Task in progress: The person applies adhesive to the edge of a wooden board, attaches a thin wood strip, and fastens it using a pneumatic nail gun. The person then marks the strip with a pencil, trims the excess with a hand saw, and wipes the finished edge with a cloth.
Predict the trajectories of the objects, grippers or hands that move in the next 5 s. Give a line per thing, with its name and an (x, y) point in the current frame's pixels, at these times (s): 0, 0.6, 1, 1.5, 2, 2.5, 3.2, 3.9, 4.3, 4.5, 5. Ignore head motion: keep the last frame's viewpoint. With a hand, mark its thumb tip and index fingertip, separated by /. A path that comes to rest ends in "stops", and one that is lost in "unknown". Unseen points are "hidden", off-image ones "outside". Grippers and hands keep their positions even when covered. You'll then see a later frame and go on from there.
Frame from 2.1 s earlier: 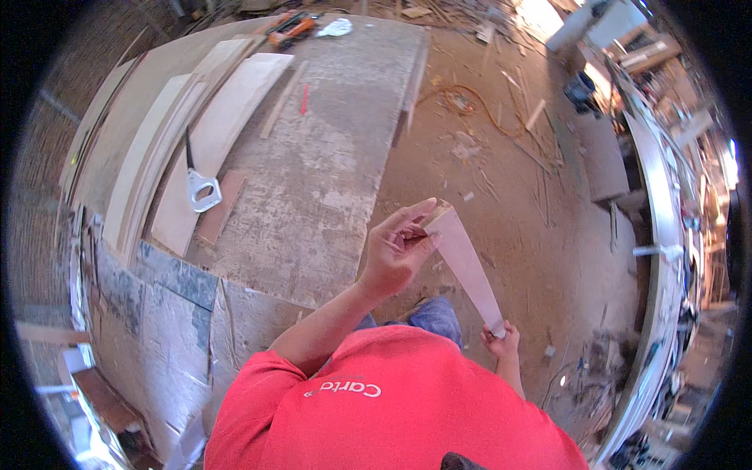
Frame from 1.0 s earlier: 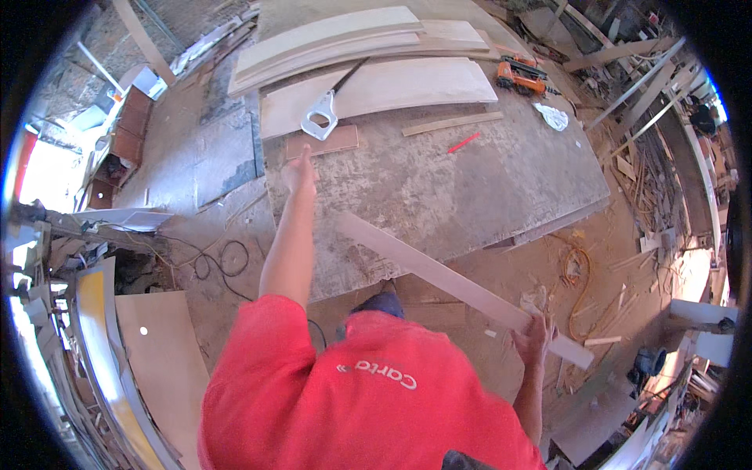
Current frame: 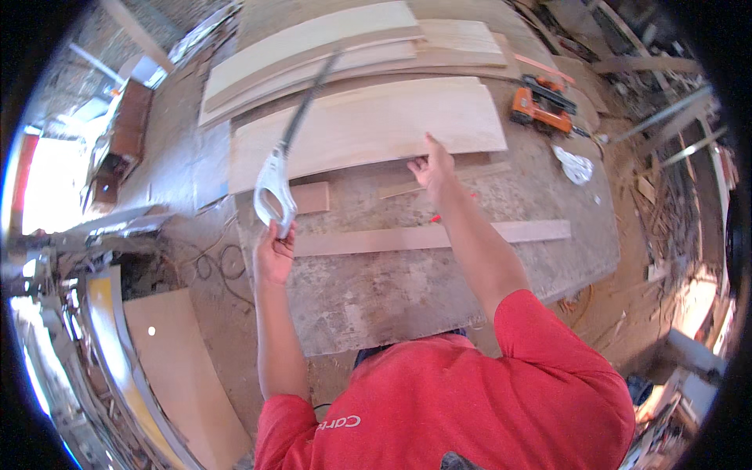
hand saw with white handle: (281, 159) (342, 262) (363, 247) (385, 230) stops
wide pale plywood board: (367, 123) (382, 117) (402, 262) (364, 331) (374, 343) (387, 338) (402, 323) (398, 306) (402, 315) (401, 336) (389, 316)
left hand: (267, 225)/(276, 219) (304, 293)/(311, 287) (246, 287)/(258, 286) (235, 295)/(240, 291) (221, 319)/(240, 318) (229, 326)/(243, 316) (222, 328)/(238, 314) (236, 325)/(238, 305) (257, 319)/(256, 315) (248, 335)/(253, 323) (221, 310)/(233, 298)
right hand: (421, 138)/(424, 147) (484, 110)/(474, 112) (564, 281)/(554, 262) (495, 302)/(483, 298) (563, 283)/(578, 274) (572, 277)/(572, 269) (563, 284)/(565, 266) (531, 270)/(536, 253) (538, 286)/(538, 277) (552, 296)/(548, 290) (563, 274)/(554, 265)

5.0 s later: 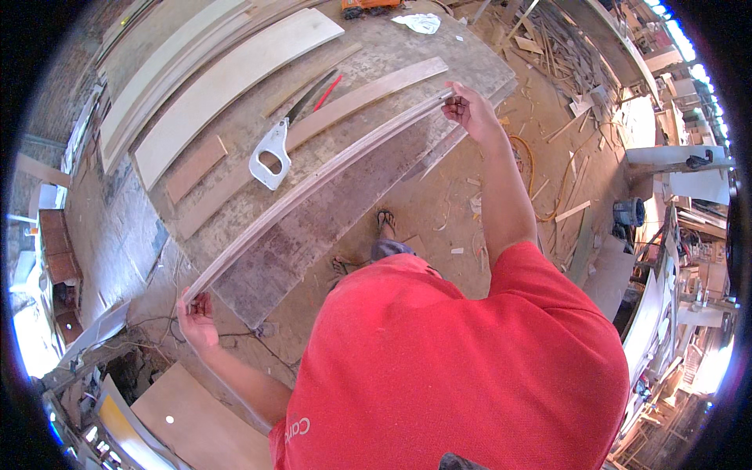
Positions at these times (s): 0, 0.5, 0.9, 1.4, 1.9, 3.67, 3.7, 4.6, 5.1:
wide pale plywood board: (311, 184) (295, 198) (296, 195) (335, 220) (329, 205) (318, 198) (316, 200) (308, 198) (284, 218)
white plastic glue bag: (418, 22) (418, 22) (418, 22) (418, 22) (418, 22) (367, 17) (348, 31) (218, 182) (193, 254)
left hand: (178, 304)/(186, 289) (179, 303)/(187, 285) (186, 304)/(192, 279) (218, 310)/(223, 304) (217, 301)/(211, 295) (224, 272)/(216, 274) (225, 272)/(217, 274) (228, 266)/(217, 264) (230, 266)/(217, 264)
right hand: (457, 84)/(445, 85) (459, 79)/(449, 78) (465, 75)/(454, 76) (466, 130)/(463, 127) (457, 138)/(456, 126) outside outside/(330, 5) (212, 193)/(206, 168) (196, 269)/(190, 250)

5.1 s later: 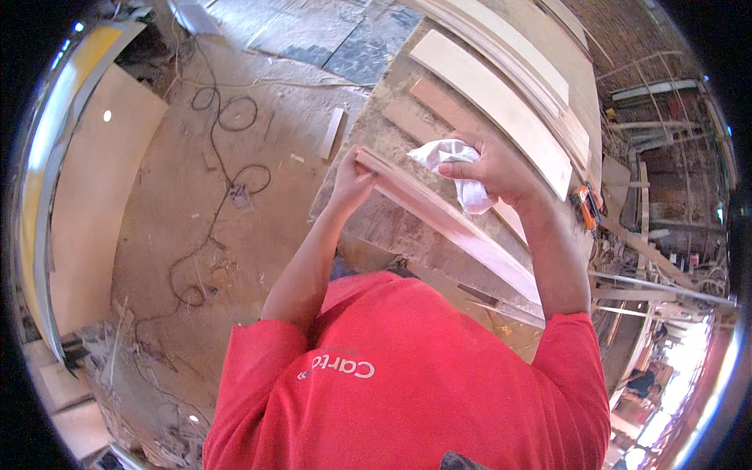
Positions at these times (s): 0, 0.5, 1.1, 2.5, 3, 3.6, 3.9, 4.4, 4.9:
wide pale plywood board: (452, 223) (456, 225) (454, 223) (451, 231) (448, 233) (436, 228) (434, 230) (435, 233) (431, 237)
white plastic glue bag: (455, 167) (404, 151) (403, 150) (514, 248) (536, 273) (549, 295) (558, 306) (566, 321) (563, 324)
left hand: (377, 172)/(375, 157) (382, 169)/(377, 161) (383, 170)/(378, 162) (351, 164)/(351, 148) (340, 160)/(338, 139) (326, 152)/(324, 134) (321, 152)/(319, 133) (317, 149)/(315, 131) (314, 146)/(315, 129)
right hand: (440, 170)/(437, 150) (400, 154)/(392, 137) (400, 157)/(392, 146) (514, 254)/(510, 242) (534, 274)/(533, 263) (548, 295)/(551, 286) (554, 302)/(556, 294) (564, 315)/(568, 308) (570, 312)/(572, 310)

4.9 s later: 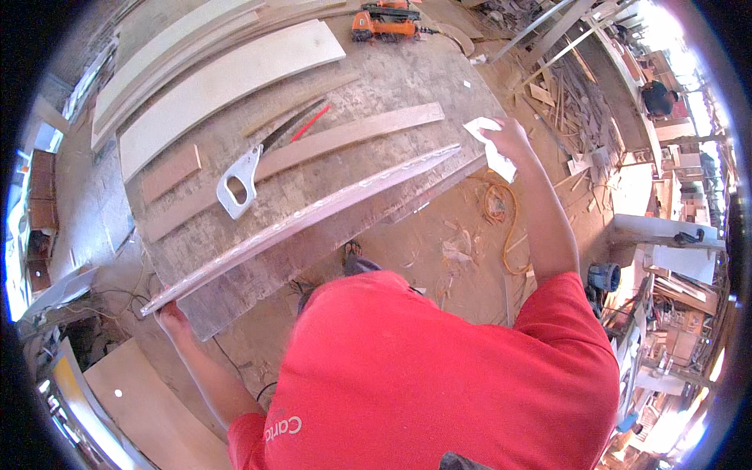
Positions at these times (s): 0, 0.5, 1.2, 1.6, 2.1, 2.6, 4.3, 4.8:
long thin wood strip: (294, 153) (294, 153) (294, 153) (294, 153) (294, 153) (294, 153) (510, 179) (528, 174)
hand saw with white handle: (250, 162) (250, 162) (250, 162) (250, 162) (249, 166) (272, 90) stops
wide pale plywood board: (303, 220) (305, 222) (279, 234) (208, 290) (217, 325) (218, 356) hidden (255, 16)
white plastic glue bag: (489, 143) (429, 86) stops
left hand: (167, 301)/(157, 293) (179, 333)/(176, 335) (152, 334)/(148, 327) (122, 415)/(116, 409) outside/(125, 466) unknown
right hand: (478, 126)/(482, 118) (415, 156)/(409, 149) (412, 154)/(409, 144) (321, 189)/(315, 173) (252, 159)/(249, 147) (294, 130)/(284, 114) (505, 208)/(510, 198) (522, 201)/(526, 196)

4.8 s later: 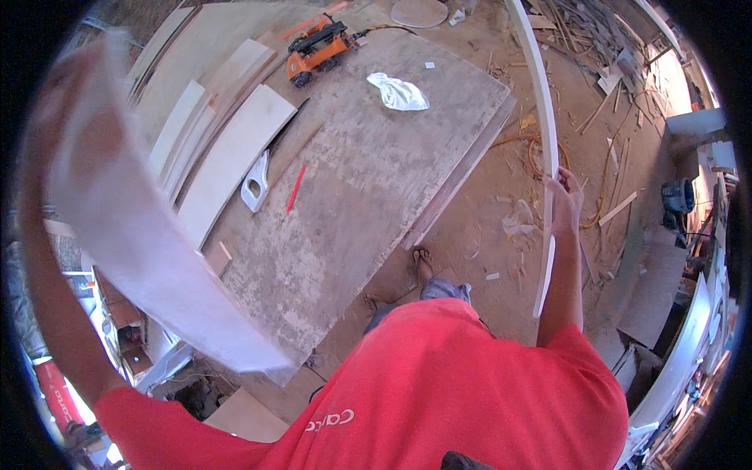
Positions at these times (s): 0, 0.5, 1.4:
long thin wood strip: (549, 139) (587, 199) (304, 331)
wide pale plywood board: (147, 241) (344, 217) (319, 278)
left hand: (96, 68)/(102, 67) (426, 160)/(398, 152) (235, 371)/(231, 326)
right hand: (547, 178)/(553, 167) (580, 257)/(586, 250) (344, 346)/(336, 331)

